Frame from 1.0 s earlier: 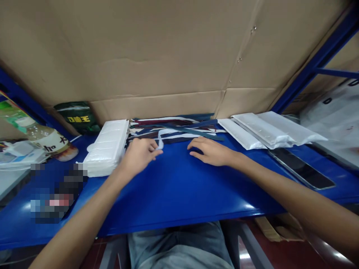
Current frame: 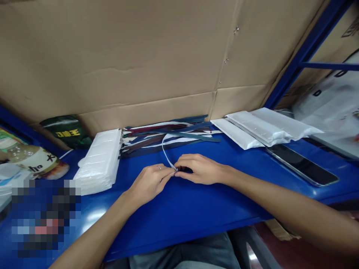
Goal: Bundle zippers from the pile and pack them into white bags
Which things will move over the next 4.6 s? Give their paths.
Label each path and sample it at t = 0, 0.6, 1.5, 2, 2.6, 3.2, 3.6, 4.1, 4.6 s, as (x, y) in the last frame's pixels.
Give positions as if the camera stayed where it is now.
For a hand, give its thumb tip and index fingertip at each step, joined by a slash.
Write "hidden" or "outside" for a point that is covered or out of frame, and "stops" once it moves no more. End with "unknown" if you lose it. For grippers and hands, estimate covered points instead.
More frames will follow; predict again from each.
white zipper: (164, 140) (166, 142) (163, 143) (164, 143) (166, 143) (171, 139) (166, 146) (152, 148) (151, 154)
left hand: (173, 175)/(178, 176) (171, 170)/(174, 174) (172, 168)/(174, 174) (178, 174)/(173, 178) (172, 169)/(168, 174) (129, 144)/(128, 155) (143, 149)/(138, 143) (174, 173)/(172, 173) (161, 169)/(161, 170)
right hand: (177, 176)/(175, 174) (176, 172)/(178, 176) (176, 169)/(174, 171) (180, 170)/(181, 172) (175, 171)/(176, 172) (211, 132)/(210, 134) (205, 143)/(205, 146) (180, 171)/(175, 172) (190, 166)/(182, 166)

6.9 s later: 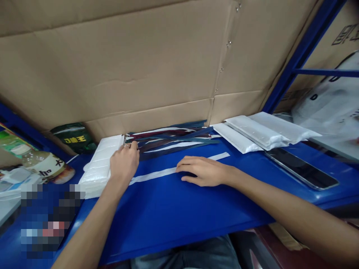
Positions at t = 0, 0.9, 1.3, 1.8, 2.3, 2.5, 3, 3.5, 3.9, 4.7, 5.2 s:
brown zipper: (158, 143) (170, 146) (172, 144) (163, 137) (170, 149) (168, 149) (165, 155) (177, 151) (177, 167) (212, 152) (212, 152)
left hand: (138, 151)/(137, 150) (177, 168)/(180, 168) (174, 164)/(177, 164) (112, 140)/(112, 138) (169, 166)/(166, 165) (180, 175)/(176, 172) (173, 172)/(173, 177) (128, 161)/(124, 169) (129, 182)/(124, 189) (132, 156)/(133, 156) (136, 151)/(135, 149)
right hand: (183, 181)/(176, 175) (180, 169)/(178, 170) (182, 163)/(184, 167) (211, 135)/(211, 137) (189, 158)/(186, 159) (184, 169)/(179, 171) (185, 168)/(182, 171) (230, 139)/(229, 139) unknown

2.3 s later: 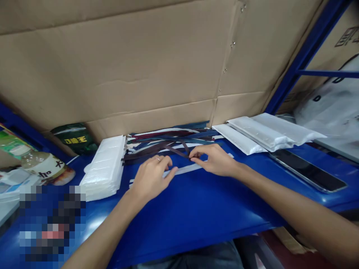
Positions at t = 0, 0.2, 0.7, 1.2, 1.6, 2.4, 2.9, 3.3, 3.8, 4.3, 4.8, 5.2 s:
brown zipper: (174, 149) (172, 150) (170, 156) (181, 152) (182, 168) (218, 153) stops
brown zipper: hidden hidden hidden hidden hidden (157, 148) (160, 146) (177, 145) (176, 148) (176, 148) (178, 147) (179, 148)
left hand: (174, 167)/(170, 166) (185, 176)/(180, 174) (177, 173)/(177, 179) (131, 162)/(127, 170) (132, 184)/(127, 191) (134, 157)/(136, 156) (139, 152)/(138, 150) (182, 172)/(182, 170) (182, 169)/(184, 169) (184, 169)/(181, 169) (186, 170)/(184, 171) (183, 167)/(182, 167)
right hand: (194, 159)/(190, 160) (189, 171)/(184, 173) (190, 170)/(187, 172) (235, 140)/(233, 140) unknown

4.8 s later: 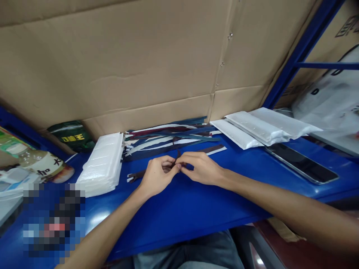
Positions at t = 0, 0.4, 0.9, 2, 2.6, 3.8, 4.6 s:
brown zipper: (175, 143) (176, 144) (175, 145) (173, 148) (178, 155) (171, 154) (175, 154)
left hand: (182, 166)/(181, 166) (179, 162)/(179, 162) (180, 165)/(179, 164) (148, 152)/(149, 146) (166, 162)/(163, 167) (177, 169)/(179, 171) (176, 167)/(176, 162)
right hand: (183, 166)/(176, 167) (181, 166)/(180, 164) (182, 164)/(179, 166) (207, 140)/(206, 142) (202, 161)/(212, 158) (185, 182)/(180, 177) (180, 165)/(184, 172)

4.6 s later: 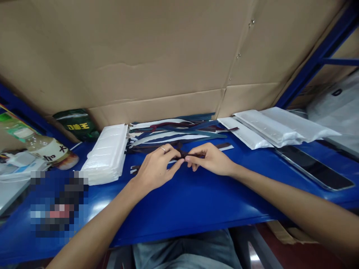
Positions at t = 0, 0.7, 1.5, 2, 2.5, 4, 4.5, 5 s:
brown zipper: (179, 148) (181, 148) (181, 142) (177, 151) (183, 157) (181, 159) (178, 149) (177, 154)
left hand: (181, 161)/(182, 156) (175, 156)/(177, 156) (176, 153)/(175, 149) (177, 152)/(173, 146) (182, 151)/(176, 147) (182, 153)/(174, 150) (166, 140)/(160, 138) (187, 166)/(177, 170)
right hand: (186, 160)/(189, 167) (189, 158)/(193, 166) (202, 151)/(204, 159) (197, 167)/(196, 170) (187, 160)/(180, 154) (189, 165)/(185, 166) (194, 155)/(191, 157) (189, 163)/(182, 163)

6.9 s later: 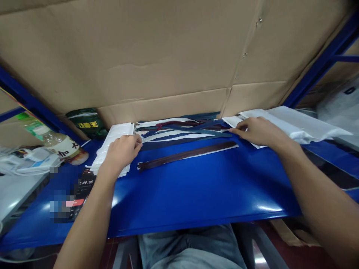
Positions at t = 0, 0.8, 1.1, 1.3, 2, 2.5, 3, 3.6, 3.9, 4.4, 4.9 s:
navy zipper: (177, 143) (177, 142) (182, 146) (191, 152) (189, 151) (189, 151) (188, 151) (187, 144) (176, 127) (175, 131) (173, 141)
left hand: (141, 145)/(140, 144) (144, 143)/(146, 141) (176, 148)/(174, 152) (192, 157)/(191, 158) (187, 154)/(188, 152) (188, 153)/(188, 153) (189, 154)/(188, 155) (175, 145)/(176, 147) (126, 128)/(125, 127) (130, 131)/(129, 124) (195, 165)/(189, 169)
right hand: (229, 130)/(236, 135) (222, 134)/(228, 138) (197, 154)/(189, 143) (193, 159)/(186, 152) (195, 157)/(195, 156) (194, 156)/(192, 160) (191, 161)/(193, 163) (202, 151)/(203, 153) (231, 129)/(234, 131) (224, 131)/(223, 135) (198, 152)/(195, 151)

